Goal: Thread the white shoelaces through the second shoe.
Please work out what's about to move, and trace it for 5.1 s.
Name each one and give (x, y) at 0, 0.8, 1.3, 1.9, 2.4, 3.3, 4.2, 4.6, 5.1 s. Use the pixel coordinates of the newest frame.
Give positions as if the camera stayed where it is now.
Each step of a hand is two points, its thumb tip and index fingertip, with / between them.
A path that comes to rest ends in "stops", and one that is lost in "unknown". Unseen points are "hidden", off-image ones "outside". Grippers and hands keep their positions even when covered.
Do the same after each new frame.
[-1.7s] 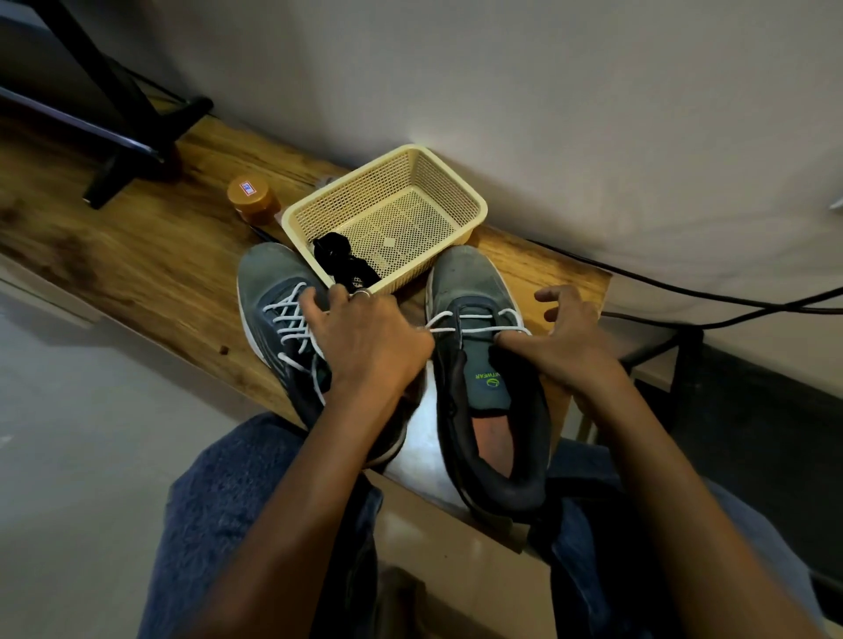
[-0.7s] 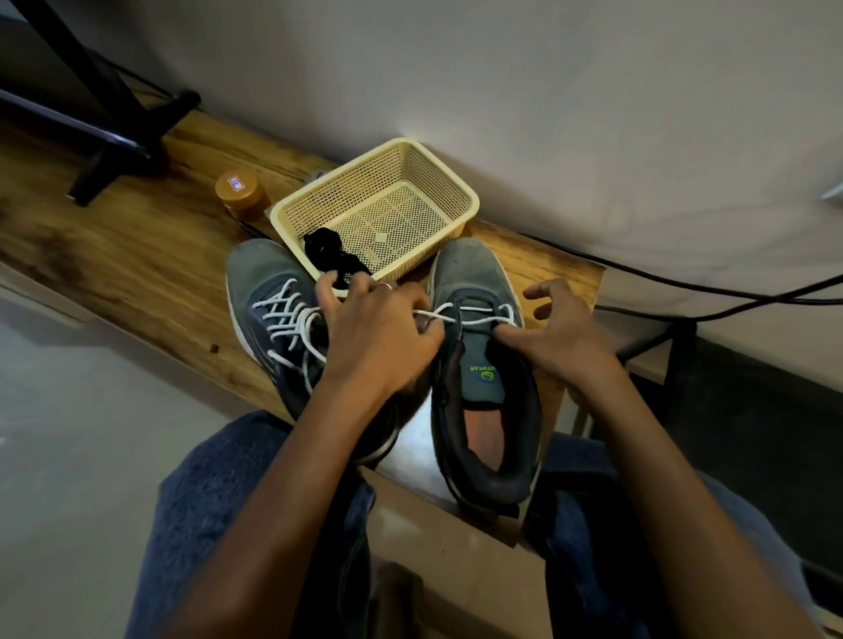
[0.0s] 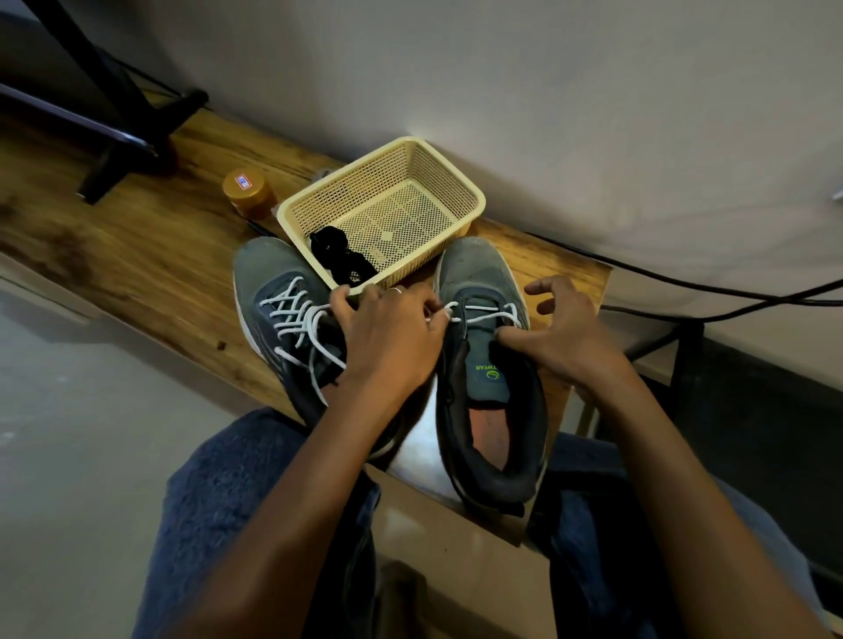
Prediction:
white shoelace: (477, 315) (458, 300) (448, 306) (464, 301) (477, 301) (484, 295) (482, 310) stops
left hand: (445, 291)/(437, 297) (457, 222)/(519, 224) (365, 219)/(402, 213) (428, 232)/(416, 202) (466, 255)/(478, 265) (485, 288)/(490, 292) (494, 315)/(479, 322) (493, 310)/(484, 316) (488, 317)/(485, 321)
right hand: (494, 325)/(524, 279) (476, 257)/(463, 266) (545, 222)/(520, 241) (548, 258)/(535, 267) (539, 280)/(534, 283) (513, 335)/(471, 310) (520, 330)/(496, 326) stops

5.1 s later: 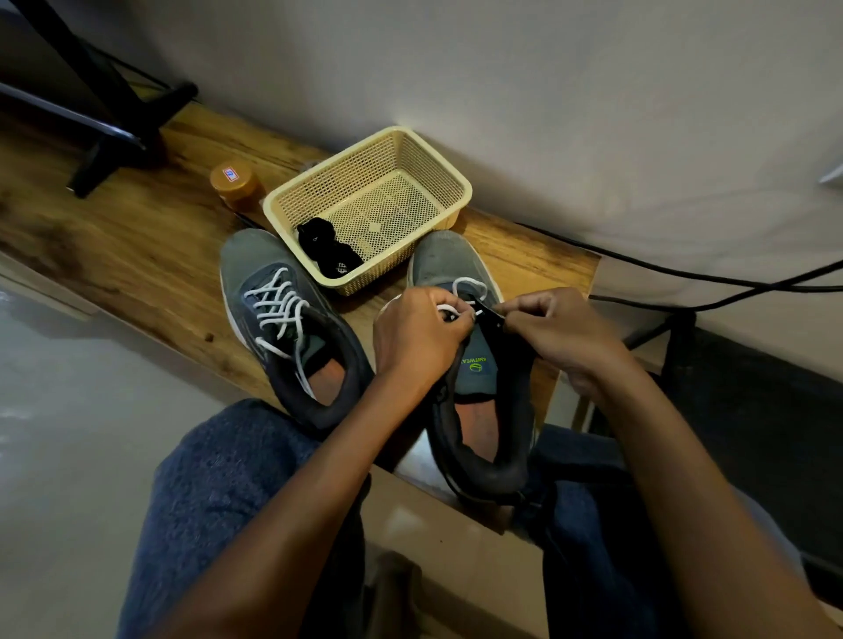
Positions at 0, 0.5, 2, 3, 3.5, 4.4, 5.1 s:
white shoelace: (465, 298) (465, 299) (479, 301) (483, 301) (480, 301) (476, 302) (482, 297)
left hand: (473, 307)/(470, 311) (480, 311)/(476, 317) (491, 307)/(486, 307) (484, 302)/(448, 270) (480, 332)/(418, 280) (470, 325)/(421, 277) (464, 312)/(436, 293)
right hand: (503, 316)/(483, 313) (494, 321)/(476, 320) (510, 301)/(499, 312) (606, 248)/(611, 231) (536, 286)/(536, 295) (544, 276)/(538, 281) (611, 231)/(607, 233)

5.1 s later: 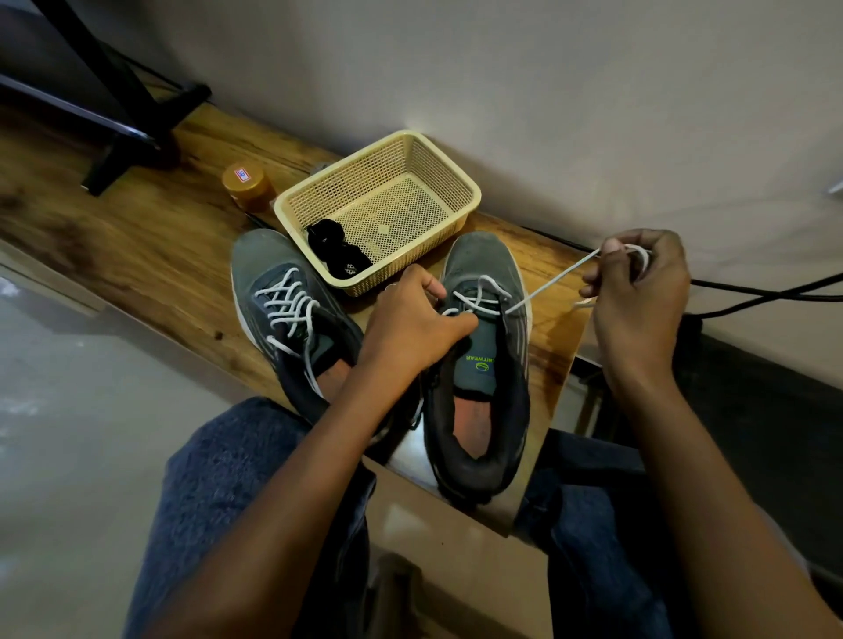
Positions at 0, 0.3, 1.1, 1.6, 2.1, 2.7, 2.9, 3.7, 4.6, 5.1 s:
white shoelace: (490, 300) (496, 293) (486, 274) (473, 283) (479, 282) (476, 278) (479, 278) (482, 281) (485, 282) (469, 298)
left hand: (472, 315)/(444, 296) (476, 299)/(450, 292) (441, 310)/(445, 317) (436, 309)/(444, 316) (434, 310)/(441, 316) (438, 309)/(448, 315) (438, 309)/(449, 315) (442, 308)/(448, 315) (435, 297)/(445, 308) (331, 224)/(340, 223)
right hand: (620, 237)/(616, 238) (640, 205)/(647, 196) (483, 271)/(471, 210) (463, 317)/(488, 313) (513, 253)/(512, 257) (458, 313)/(471, 296) (457, 313)/(465, 303) (468, 304)/(470, 306) (457, 315)/(475, 307) (492, 286)/(500, 283)

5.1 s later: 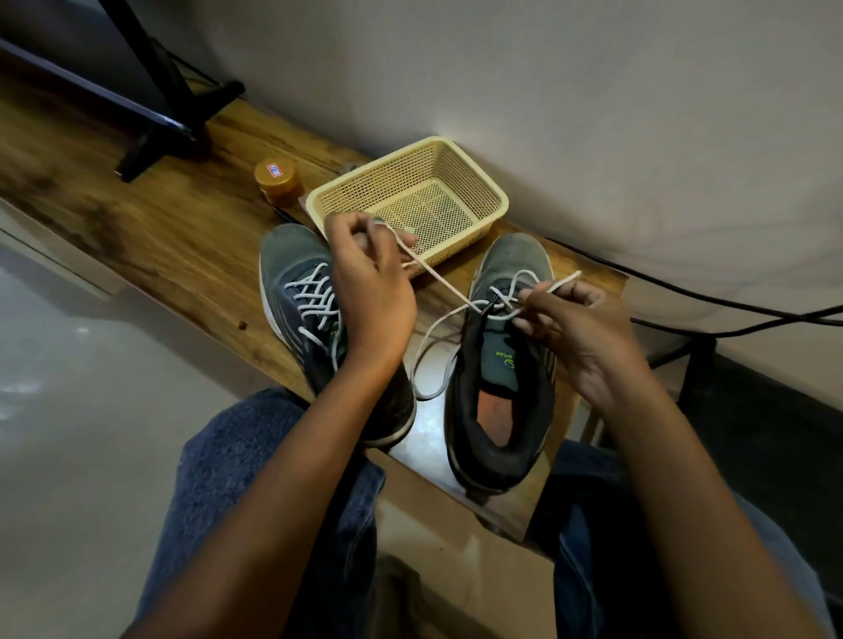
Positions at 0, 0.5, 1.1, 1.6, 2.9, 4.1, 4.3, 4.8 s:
white shoelace: (495, 302) (491, 302) (494, 300) (492, 299) (485, 287) (497, 288) (505, 292) (509, 298)
left hand: (372, 221)/(381, 220) (354, 197)/(358, 193) (442, 271)/(428, 286) (438, 246)/(424, 236) (424, 209)/(453, 196) (488, 241)/(472, 205) (523, 292)/(528, 271) (511, 316)/(500, 313)
right hand: (520, 292)/(529, 289) (543, 300)/(542, 307) (534, 295)/(539, 309) (546, 277)/(536, 307) (526, 260)/(506, 274) (552, 269)/(537, 253) (526, 286)/(536, 270) (512, 346)/(515, 318)

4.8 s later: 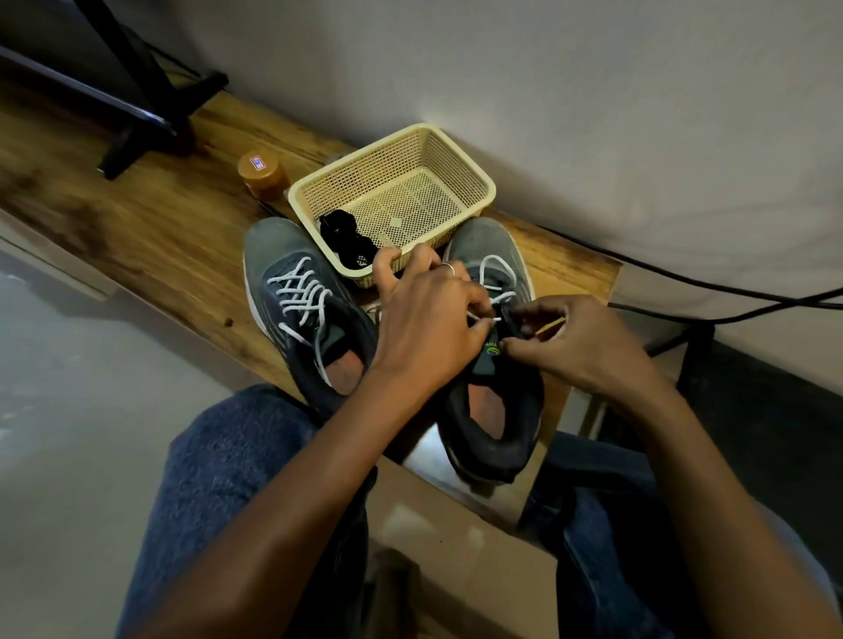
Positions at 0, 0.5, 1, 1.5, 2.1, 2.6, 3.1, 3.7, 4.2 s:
grey sneaker: (489, 352) (498, 353) (503, 354) (505, 354) (506, 355) (499, 354) (500, 355) (509, 329) (512, 330)
white shoelace: (495, 289) (503, 288) (502, 287) (500, 287) (504, 291) (501, 287) (507, 290) (527, 272) (544, 280)
left hand: (497, 308)/(487, 305) (508, 307)/(498, 310) (506, 307)/(499, 310) (509, 307)/(502, 305) (518, 307)/(508, 306) (512, 302)/(509, 295) (521, 306)/(512, 299) (494, 316)/(452, 266) (484, 307)/(449, 293)
right hand: (498, 337)/(502, 310) (543, 330)/(519, 314) (535, 328)/(512, 314) (531, 331)/(504, 315) (529, 331)/(510, 316) (524, 332)/(511, 318) (534, 308)/(527, 314) (612, 265)/(601, 270) (812, 226)/(804, 223)

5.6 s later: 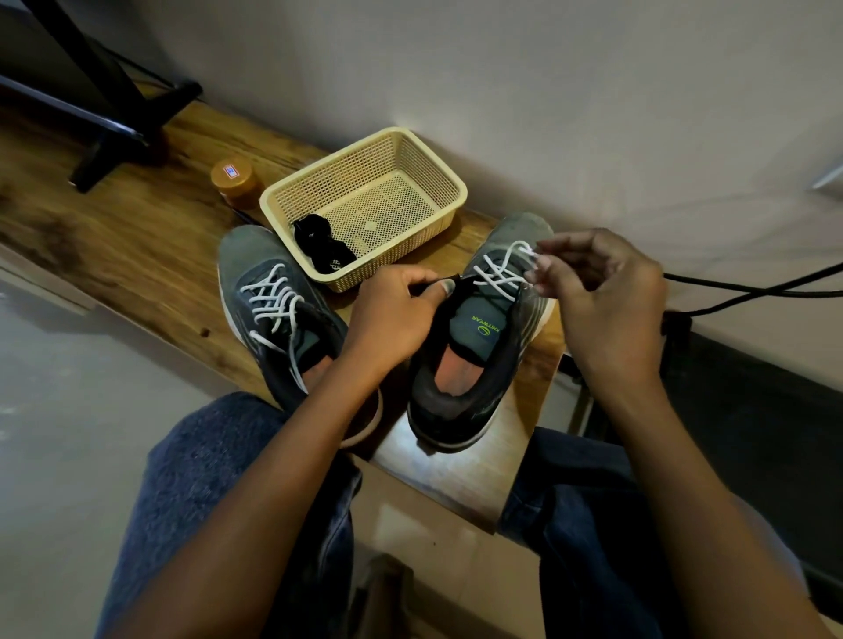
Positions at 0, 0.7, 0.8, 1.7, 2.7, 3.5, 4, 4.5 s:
white shoelace: (503, 273) (476, 275) (476, 273) (492, 261) (487, 272) (482, 274) (487, 274) (480, 270)
left hand: (448, 282)/(451, 287) (444, 282)/(451, 290) (445, 282)/(452, 289) (442, 281)/(452, 292) (402, 243)/(411, 248) (341, 233)/(356, 234) (427, 288)/(426, 312) (429, 215)/(459, 237)
right hand: (546, 254)/(542, 238) (474, 292)/(477, 272) (475, 291)/(478, 275) (470, 291)/(499, 294) (506, 278)/(531, 271) (493, 309)/(512, 287) (490, 309)/(521, 268) (534, 241)/(537, 252)

